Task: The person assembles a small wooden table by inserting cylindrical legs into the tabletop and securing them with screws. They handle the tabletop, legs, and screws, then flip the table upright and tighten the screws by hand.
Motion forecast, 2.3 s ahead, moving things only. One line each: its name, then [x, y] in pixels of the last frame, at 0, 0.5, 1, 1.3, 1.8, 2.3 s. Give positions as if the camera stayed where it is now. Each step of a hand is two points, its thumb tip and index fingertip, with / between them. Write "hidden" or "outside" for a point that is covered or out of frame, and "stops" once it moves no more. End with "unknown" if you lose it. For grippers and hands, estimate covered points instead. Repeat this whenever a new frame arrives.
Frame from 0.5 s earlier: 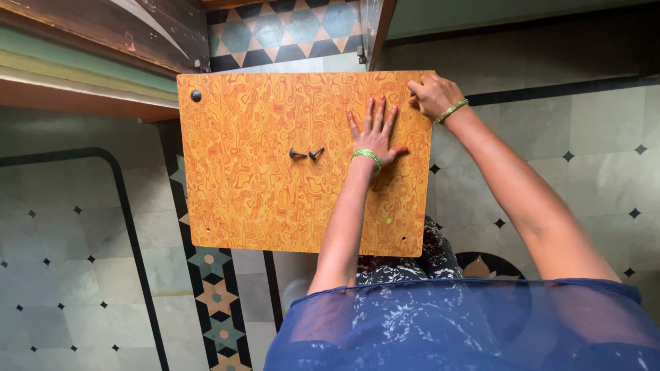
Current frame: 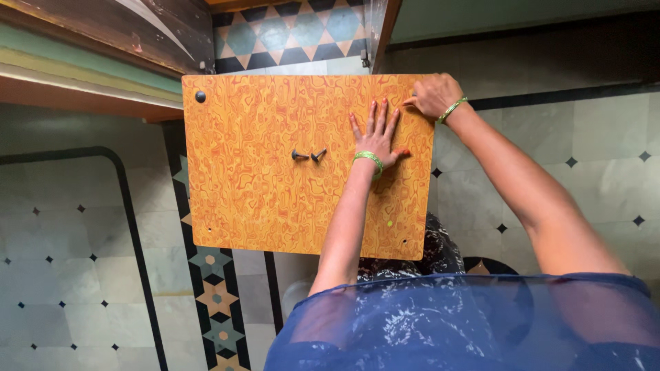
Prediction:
right hand: [409, 100]/[423, 93] [409, 101]/[422, 94] [415, 105]/[418, 94] [413, 94]/[425, 94] [425, 95]/[428, 100] [420, 106]/[419, 93]

